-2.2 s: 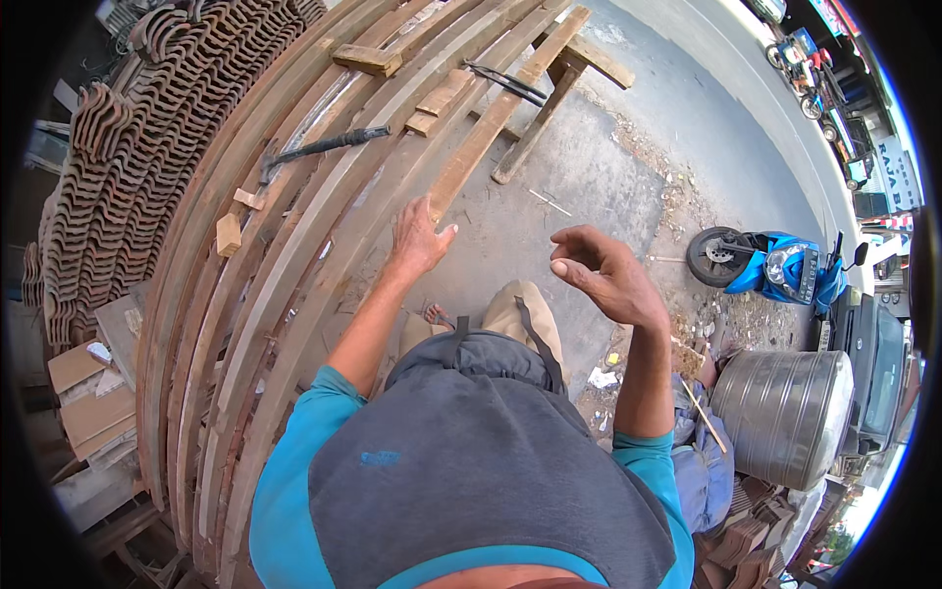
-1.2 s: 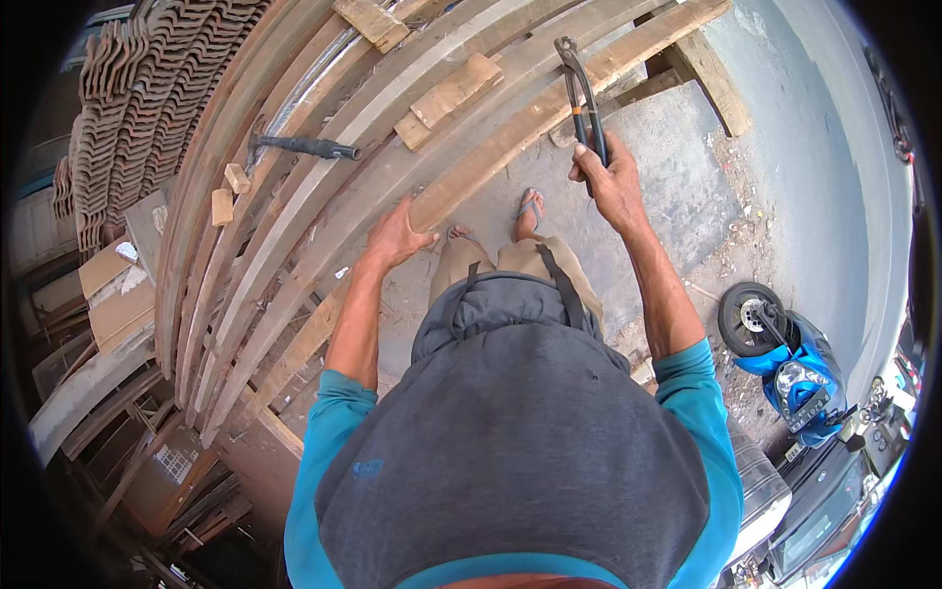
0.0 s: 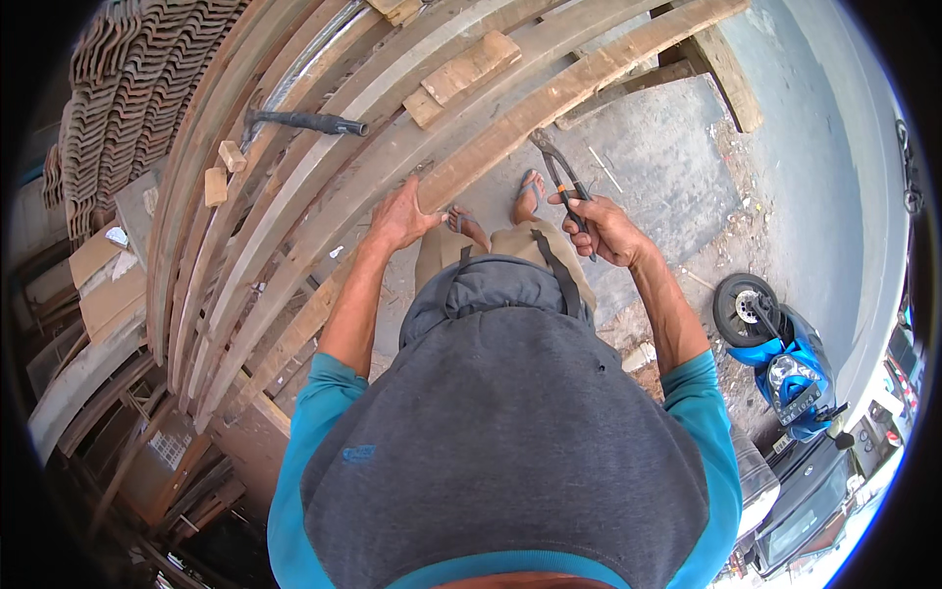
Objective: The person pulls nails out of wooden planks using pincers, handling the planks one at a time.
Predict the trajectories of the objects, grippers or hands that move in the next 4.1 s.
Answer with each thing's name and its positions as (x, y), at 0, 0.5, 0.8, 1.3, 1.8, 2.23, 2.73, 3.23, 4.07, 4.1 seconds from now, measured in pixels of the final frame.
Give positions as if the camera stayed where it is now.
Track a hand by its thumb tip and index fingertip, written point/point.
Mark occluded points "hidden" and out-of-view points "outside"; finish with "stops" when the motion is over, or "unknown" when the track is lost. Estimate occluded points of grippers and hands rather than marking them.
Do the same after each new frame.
black metal pincers: (565, 186) (520, 187) (513, 195) (600, 173) (628, 140) (624, 150) (633, 146) (647, 149) (674, 109) (672, 108)
long light-brown wooden plank: (464, 166) (460, 165) (456, 169) (463, 159) (467, 161) (462, 166) (475, 158) (495, 143) (496, 135) (496, 135)
left hand: (443, 221)/(416, 184) (442, 218)/(415, 178) (442, 217)/(421, 175) (441, 222)/(417, 181) (434, 227)/(407, 194) (435, 223)/(406, 195) (454, 215)/(426, 162) (502, 162)/(488, 111) (496, 166)/(485, 119) (496, 166)/(485, 120)
right hand: (572, 199)/(554, 203) (502, 207)/(498, 214) (502, 217)/(503, 206) (601, 200)/(589, 178) (624, 167)/(611, 150) (612, 183)/(601, 163) (621, 173)/(617, 157) (637, 176)/(626, 161) (655, 138)/(639, 143) (650, 140)/(637, 149)

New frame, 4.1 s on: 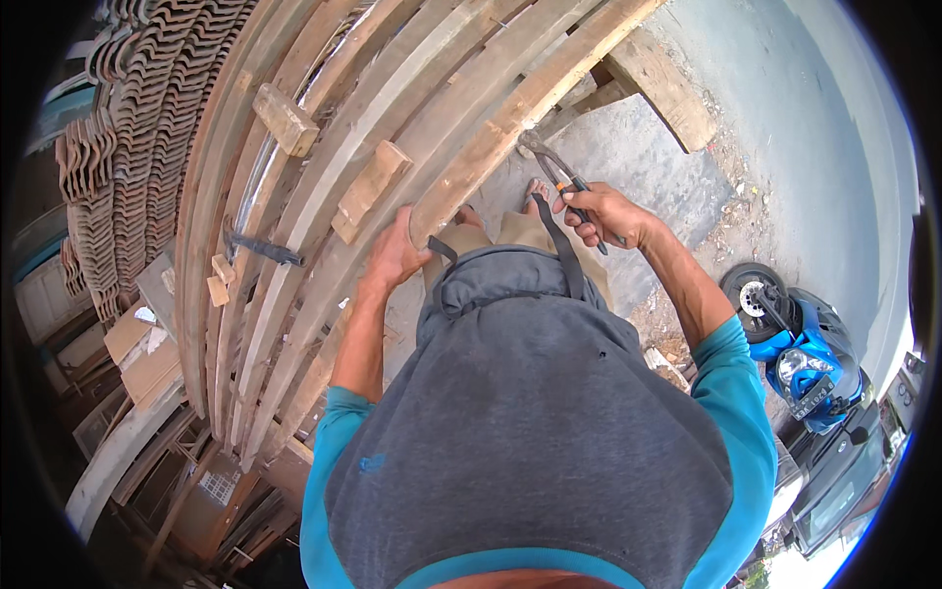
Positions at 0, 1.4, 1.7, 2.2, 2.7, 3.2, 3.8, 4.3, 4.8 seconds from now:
black metal pincers: (564, 180) (579, 163) (543, 177) (553, 195) (585, 169) (526, 190) (565, 173) (576, 155) (568, 178)
right hand: (564, 202)/(555, 212) (582, 181)/(576, 191) (524, 205)/(529, 218) (558, 220)/(544, 200) (581, 182)/(570, 191) (510, 206)/(512, 205) (568, 191)/(564, 171) (585, 170)/(576, 147) (559, 190)/(564, 199)

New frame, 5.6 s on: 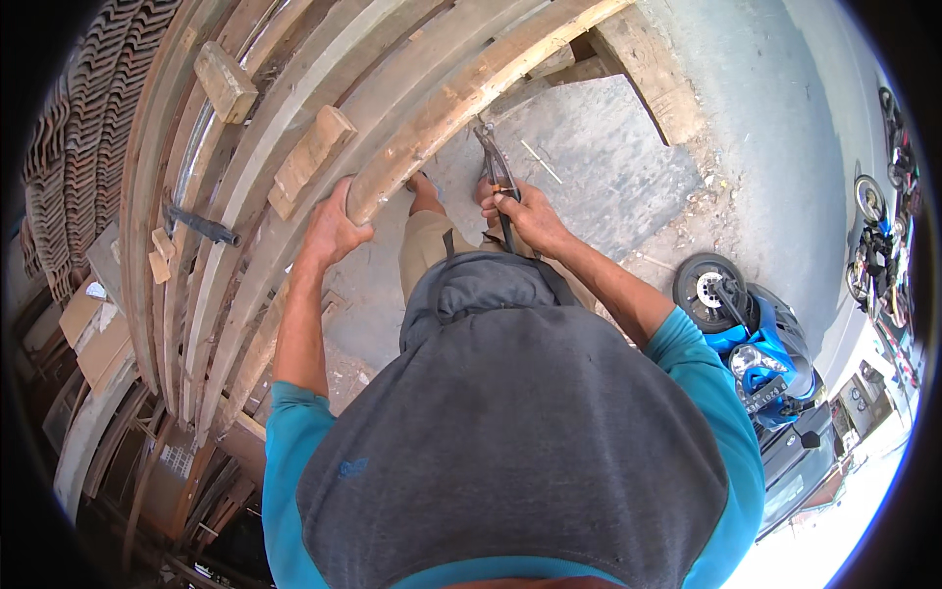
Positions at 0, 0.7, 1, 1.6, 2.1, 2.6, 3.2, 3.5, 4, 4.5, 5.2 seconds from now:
black metal pincers: (500, 178) (575, 135) (551, 144) (532, 161) (580, 126) (490, 183) (569, 136) (581, 129) (494, 160) (578, 152) (596, 132)
left hand: (367, 225)/(356, 178) (370, 226)/(356, 181) (372, 225)/(357, 180) (376, 228)/(357, 185) (377, 228)/(358, 185) (381, 226)/(361, 185) (380, 229)/(361, 186) (377, 231)/(360, 188) (372, 226)/(359, 182) (361, 250)/(348, 214) (363, 251)/(348, 214)
right hand: (501, 195)/(494, 190) (569, 137)/(554, 130) (533, 146)/(536, 166) (530, 176)/(519, 160) (589, 139)/(564, 126) (483, 173)/(477, 192) (582, 155)/(559, 130) (579, 131)/(552, 132) (479, 166)/(475, 165) (589, 179)/(570, 146) (618, 143)/(588, 127)

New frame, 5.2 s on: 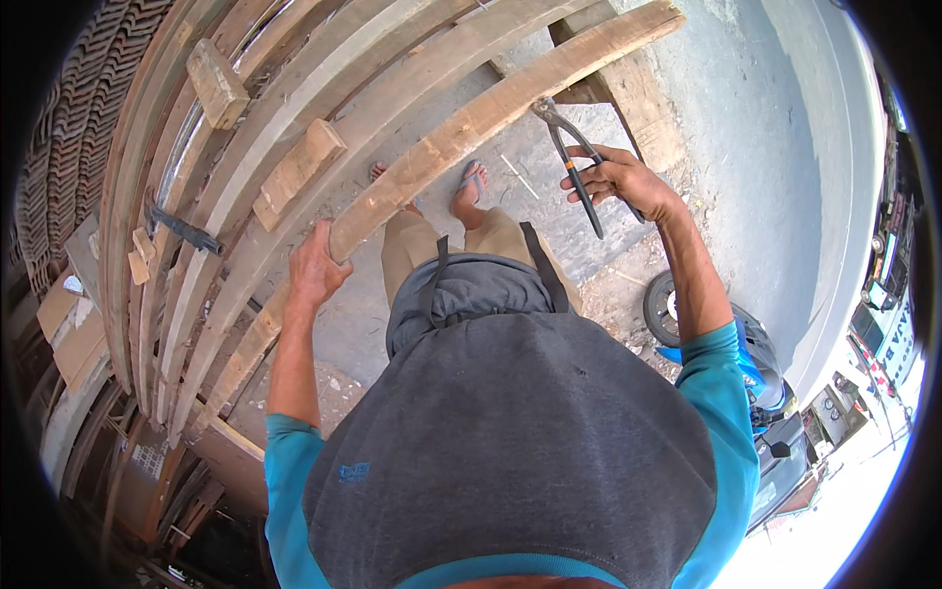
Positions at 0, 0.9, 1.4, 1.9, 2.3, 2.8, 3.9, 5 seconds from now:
black metal pincers: (580, 159) (518, 180) (557, 165) (541, 165) (540, 189) (582, 163) (572, 165) (578, 158)
right hand: (600, 172)/(572, 153) (511, 195)/(503, 177) (565, 184)/(539, 163) (525, 168)/(523, 181) (546, 204)/(533, 177) (590, 162)/(562, 151) (578, 180)/(553, 156) (564, 162)/(553, 166)

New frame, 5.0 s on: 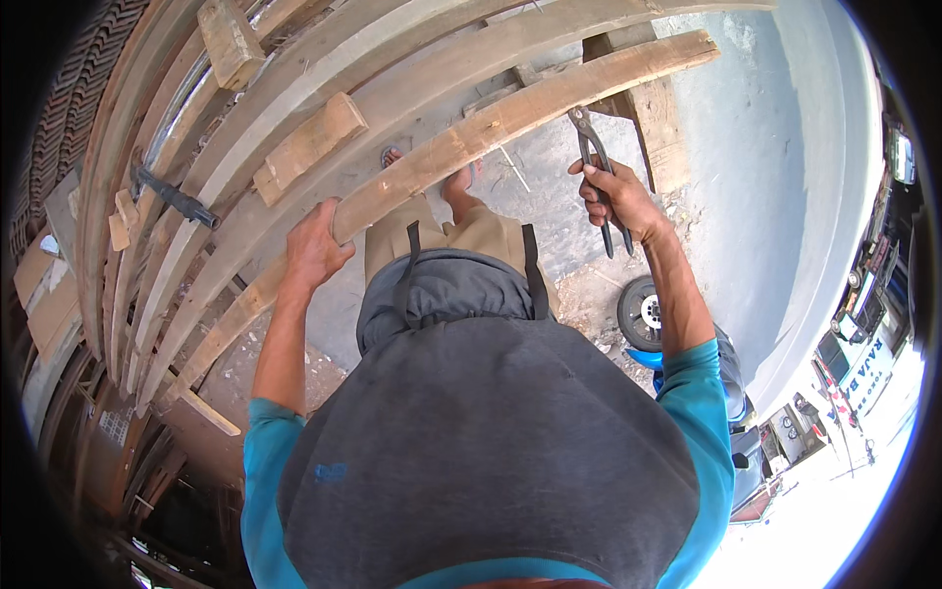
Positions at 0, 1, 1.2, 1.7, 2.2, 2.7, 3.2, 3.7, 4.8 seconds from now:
black metal pincers: (596, 171) (602, 164) (608, 164) (629, 161) (529, 142) (566, 130) (626, 150) (650, 147) (594, 157)
right hand: (583, 173)/(569, 174) (612, 184)/(594, 152) (623, 181)/(598, 151) (629, 166)/(601, 152) (512, 140)/(502, 150) (565, 144)/(568, 151) (623, 159)/(608, 143) (662, 160)/(639, 135) (586, 167)/(578, 146)

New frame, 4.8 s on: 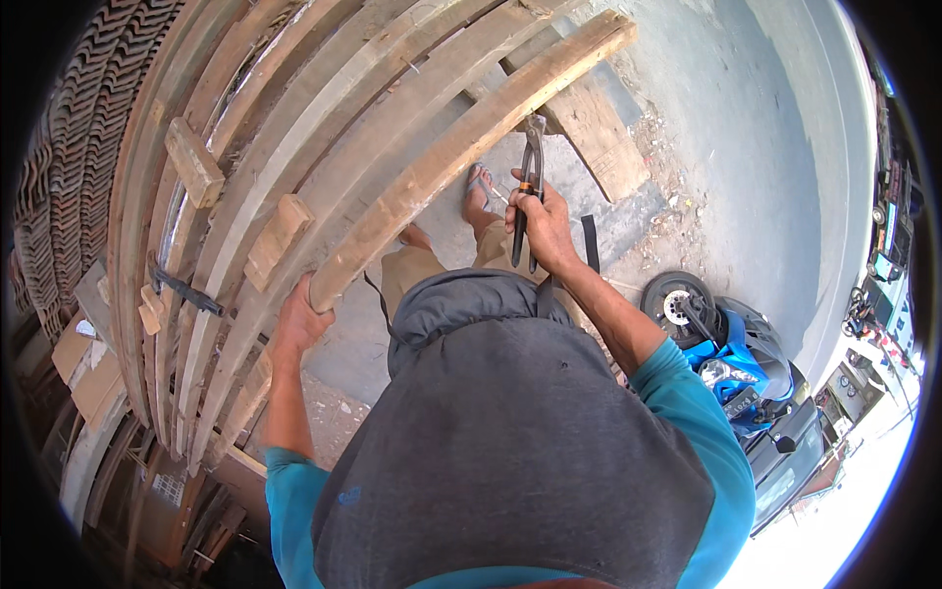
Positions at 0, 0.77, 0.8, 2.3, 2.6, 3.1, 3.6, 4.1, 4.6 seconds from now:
black metal pincers: (530, 183) (571, 170) (572, 170) (552, 181) (577, 167) (596, 152) (547, 168) (569, 167) (590, 159)
long light-brown wooden plank: (328, 284) (354, 257) (353, 258) (351, 234) (358, 244) stops
left hand: (332, 312)/(321, 278) (440, 199)/(418, 151) (439, 201)/(419, 154) (434, 195)/(412, 159) (437, 205)/(416, 171) (438, 203)/(416, 170) (439, 204)/(418, 163) (441, 202)/(411, 159) (441, 203)/(416, 166)
right hand: (520, 196)/(514, 175) (582, 191)/(565, 161) (582, 193)/(564, 162) (553, 196)/(541, 173) (584, 182)/(566, 159) (587, 155)/(572, 164) (538, 187)/(530, 184) (572, 179)/(555, 157) (577, 163)/(558, 161)

